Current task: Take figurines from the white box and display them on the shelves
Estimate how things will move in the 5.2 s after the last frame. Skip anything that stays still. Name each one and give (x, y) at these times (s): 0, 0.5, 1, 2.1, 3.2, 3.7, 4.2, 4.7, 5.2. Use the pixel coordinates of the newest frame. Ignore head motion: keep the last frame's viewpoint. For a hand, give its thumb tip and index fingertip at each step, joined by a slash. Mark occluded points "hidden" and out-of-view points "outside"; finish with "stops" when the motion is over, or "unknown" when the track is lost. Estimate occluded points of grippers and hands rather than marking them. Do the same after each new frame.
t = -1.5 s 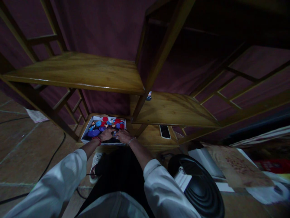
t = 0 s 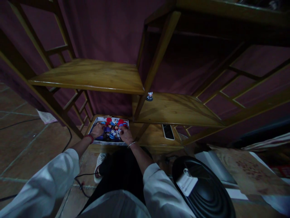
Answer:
black round figurine base: hidden hidden hidden hidden hidden (103, 129) (109, 129) (114, 130) (115, 131)

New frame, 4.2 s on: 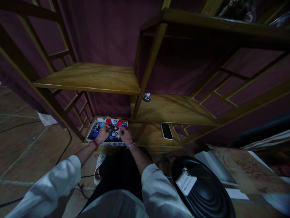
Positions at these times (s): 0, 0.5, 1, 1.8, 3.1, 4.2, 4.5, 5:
small white and purple figurine: (121, 132) (122, 132) (122, 133) (122, 133) (126, 135) (129, 138) stops
black round figurine base: (109, 130) (113, 130) (114, 131) (115, 132) (119, 135) (122, 136) stops
left hand: (110, 130)/(109, 128) (113, 131)/(112, 128) (114, 132)/(114, 129) (116, 131)/(116, 131) (118, 134)/(120, 130) (123, 138)/(124, 132) (123, 139)/(125, 132) (124, 140)/(125, 133)
right hand: (119, 131)/(118, 128) (119, 131)/(119, 129) (121, 132)/(120, 129) (120, 132)/(120, 129) (124, 135)/(125, 133) (126, 138)/(127, 136) stops

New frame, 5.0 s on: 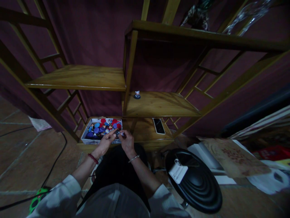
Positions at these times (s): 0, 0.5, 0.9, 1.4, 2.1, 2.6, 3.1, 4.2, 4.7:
left hand: (117, 135)/(118, 129) (116, 133)/(117, 130) (116, 133)/(118, 134) (115, 133)/(115, 136) (116, 133)/(119, 131) (118, 134)/(120, 130) (116, 133)/(116, 134) (113, 134)/(114, 131) (115, 133)/(116, 130)

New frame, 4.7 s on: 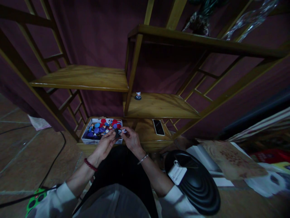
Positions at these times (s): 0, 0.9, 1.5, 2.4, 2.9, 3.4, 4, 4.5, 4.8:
small white and purple figurine: (123, 131) (124, 132) (122, 133) (120, 139) (121, 143) (124, 141) (123, 143) (126, 141) (125, 139)
black round figurine base: (117, 134) (118, 136) (117, 136) (118, 141) (120, 145) (121, 143) (119, 144) (122, 144) (121, 141)
left hand: (116, 133)/(117, 130) (117, 132)/(118, 133) (115, 130)/(119, 131) (116, 134)/(122, 133) (119, 137)/(124, 136) (118, 139)/(124, 138) (118, 138)/(124, 138) (120, 138)/(126, 138) (120, 136)/(126, 136)
right hand: (122, 133)/(120, 129) (122, 134)/(120, 131) (121, 136)/(119, 134) (123, 142)/(117, 140) (124, 145)/(120, 144) (123, 144)/(119, 141) (123, 143)/(118, 141) (126, 143)/(121, 141) (125, 142)/(121, 138)

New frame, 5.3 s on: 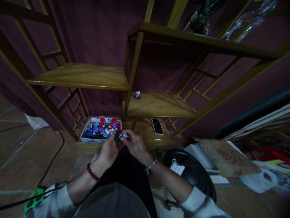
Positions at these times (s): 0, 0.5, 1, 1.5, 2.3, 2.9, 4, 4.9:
black round figurine base: (118, 137) (116, 138) (117, 137) (118, 137) (119, 139) (120, 141) (121, 144) (122, 144)
left hand: (116, 132)/(121, 131) (114, 133)/(119, 132) (115, 133)/(119, 132) (117, 133)/(121, 132) (118, 136)/(116, 136) (118, 140)/(118, 135) (118, 143)/(119, 139) (119, 142)/(119, 143)
right hand: (122, 138)/(121, 133) (122, 138)/(121, 134) (122, 138)/(121, 133) (123, 138)/(122, 133) (124, 138)/(123, 134) (126, 140)/(124, 136) (125, 143)/(122, 140) (126, 142)/(122, 140)

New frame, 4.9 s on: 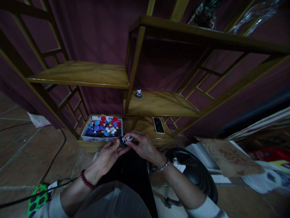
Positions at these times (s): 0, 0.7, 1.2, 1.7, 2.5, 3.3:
small white and purple figurine: (128, 139) (126, 139) (122, 137) (115, 134) stops
black round figurine base: (122, 142) (120, 143) (116, 139) (110, 137) stops
left hand: (120, 141)/(119, 142) (119, 142)/(121, 137) (114, 139)/(116, 135) (110, 136)/(111, 135) stops
right hand: (126, 141)/(123, 139) (124, 142)/(122, 138) (120, 139)/(118, 137) (114, 137)/(111, 134) (113, 135)/(111, 133) (114, 136)/(110, 130)

